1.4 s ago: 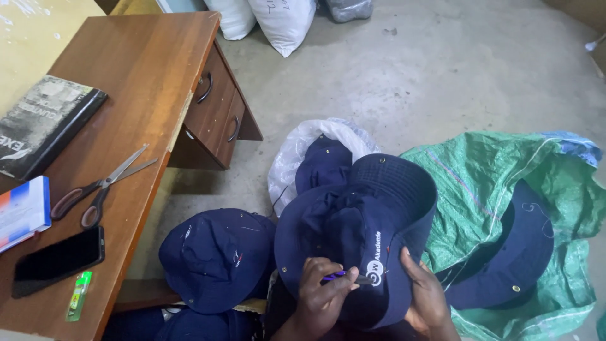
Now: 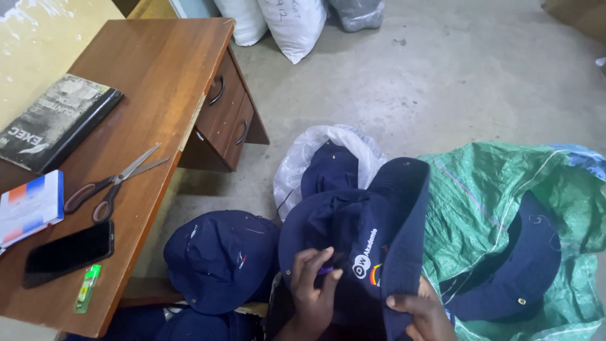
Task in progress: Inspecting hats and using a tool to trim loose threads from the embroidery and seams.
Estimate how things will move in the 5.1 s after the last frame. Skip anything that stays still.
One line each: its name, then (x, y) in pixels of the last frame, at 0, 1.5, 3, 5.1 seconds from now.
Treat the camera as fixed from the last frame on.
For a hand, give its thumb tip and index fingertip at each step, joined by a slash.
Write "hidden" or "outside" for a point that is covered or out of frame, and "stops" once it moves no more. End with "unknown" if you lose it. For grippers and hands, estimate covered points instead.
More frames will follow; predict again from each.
navy embroidered bucket hat: (352, 242) (344, 250) (364, 244) (347, 255)
small purple thread snips: (327, 271) hidden (362, 292) hidden
left hand: (338, 270)/(329, 248) outside (370, 291)/(366, 270) (314, 302)/(327, 297)
right hand: (387, 302)/(383, 257) (389, 294)/(387, 274) (407, 269)/(390, 258) unknown

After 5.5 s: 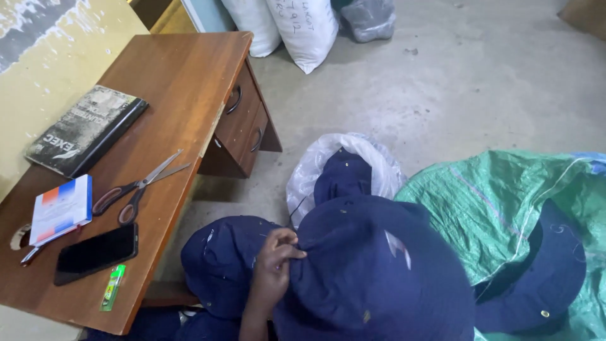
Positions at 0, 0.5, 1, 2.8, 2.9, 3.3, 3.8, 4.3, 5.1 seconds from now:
navy embroidered bucket hat: (374, 270) (376, 275) (351, 273) (234, 259) stops
navy embroidered bucket hat: hidden hidden hidden (373, 248) (382, 245) (384, 245) (363, 257) (369, 255) (370, 256)
small purple thread snips: hidden hidden (270, 252) (324, 267) (346, 281) (347, 272) (348, 263) hidden hidden
left hand: (286, 257)/(304, 258) (300, 242)/(311, 231) (278, 243)/(275, 262) (333, 255)/(336, 255) (357, 275)/(358, 268) (354, 292)/(345, 260) (362, 266)/(352, 228) (358, 284)/(361, 274) (358, 281)/(358, 275)

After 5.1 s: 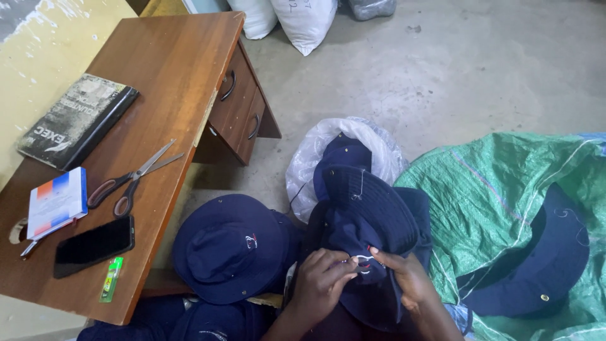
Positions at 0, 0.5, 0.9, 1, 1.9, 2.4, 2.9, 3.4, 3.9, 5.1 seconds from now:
navy embroidered bucket hat: (367, 244) (368, 243) (369, 245) (370, 246) (373, 245) (374, 245) (376, 246) (374, 247) (378, 238) (376, 243)
small purple thread snips: hidden hidden hidden hidden hidden hidden hidden hidden (350, 296) (359, 278)
left hand: (355, 271)/(355, 265) (361, 268)/(355, 265) (362, 267)/(357, 265) (363, 268)/(357, 266) (366, 267)/(364, 267) (368, 266)/(364, 266) (367, 270)/(363, 265) (370, 265)/(364, 268) (379, 308)/(374, 266) (372, 284)/(371, 258)
right hand: (370, 251)/(366, 238) (370, 252)/(369, 236) (371, 255)/(369, 235) (371, 255)/(369, 236) (375, 256)/(380, 232) (378, 254)/(380, 235) (379, 254)/(380, 232) (379, 254)/(379, 234) (405, 246)/(387, 242) (387, 257)/(391, 233)

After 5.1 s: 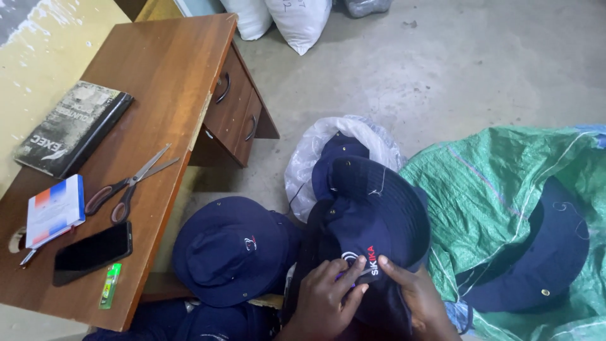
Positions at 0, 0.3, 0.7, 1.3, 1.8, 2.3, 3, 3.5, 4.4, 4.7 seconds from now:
right hand: (379, 257)/(384, 232) (379, 254)/(379, 238) (379, 255)/(378, 237) (383, 254)/(390, 231) (381, 255)/(396, 228) (382, 255)/(389, 231) (382, 254)/(395, 227) (382, 255)/(391, 232) stops

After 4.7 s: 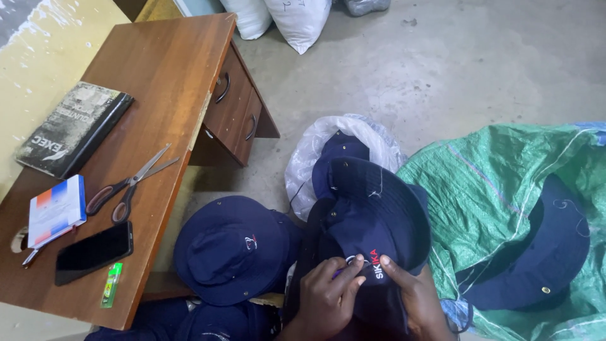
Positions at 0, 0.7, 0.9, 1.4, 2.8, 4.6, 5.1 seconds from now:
navy embroidered bucket hat: (371, 242) (371, 243) (372, 245) (371, 243) (370, 243) (411, 245) (377, 247)
small purple thread snips: (344, 271) (344, 272) (347, 273) (344, 270) (344, 269) (329, 266) (328, 274)
left hand: (361, 275)/(361, 258) (362, 275)/(362, 257) (362, 271)/(365, 260) (363, 276)/(364, 259) (362, 272)/(366, 257) (352, 263)/(348, 241) (346, 262)/(342, 243)

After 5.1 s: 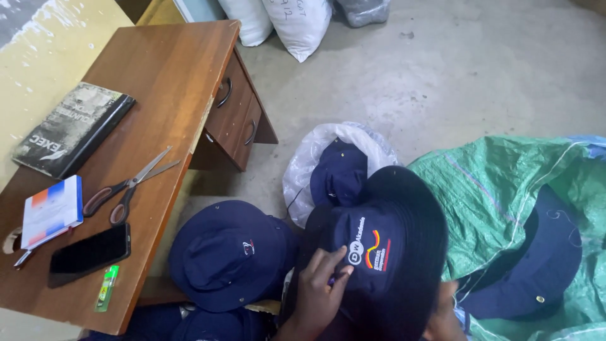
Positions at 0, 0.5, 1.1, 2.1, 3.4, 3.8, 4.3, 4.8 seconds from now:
small purple thread snips: (332, 279) (338, 274) (344, 266) (342, 267) (336, 268) (343, 269) (344, 278) (339, 269)
left hand: (350, 268)/(346, 249) (355, 280)/(360, 262) (352, 277)/(362, 267) (355, 271)/(361, 266) (354, 272)/(356, 262) (356, 270)/(359, 264) (356, 281)/(359, 265) (354, 275)/(356, 264)

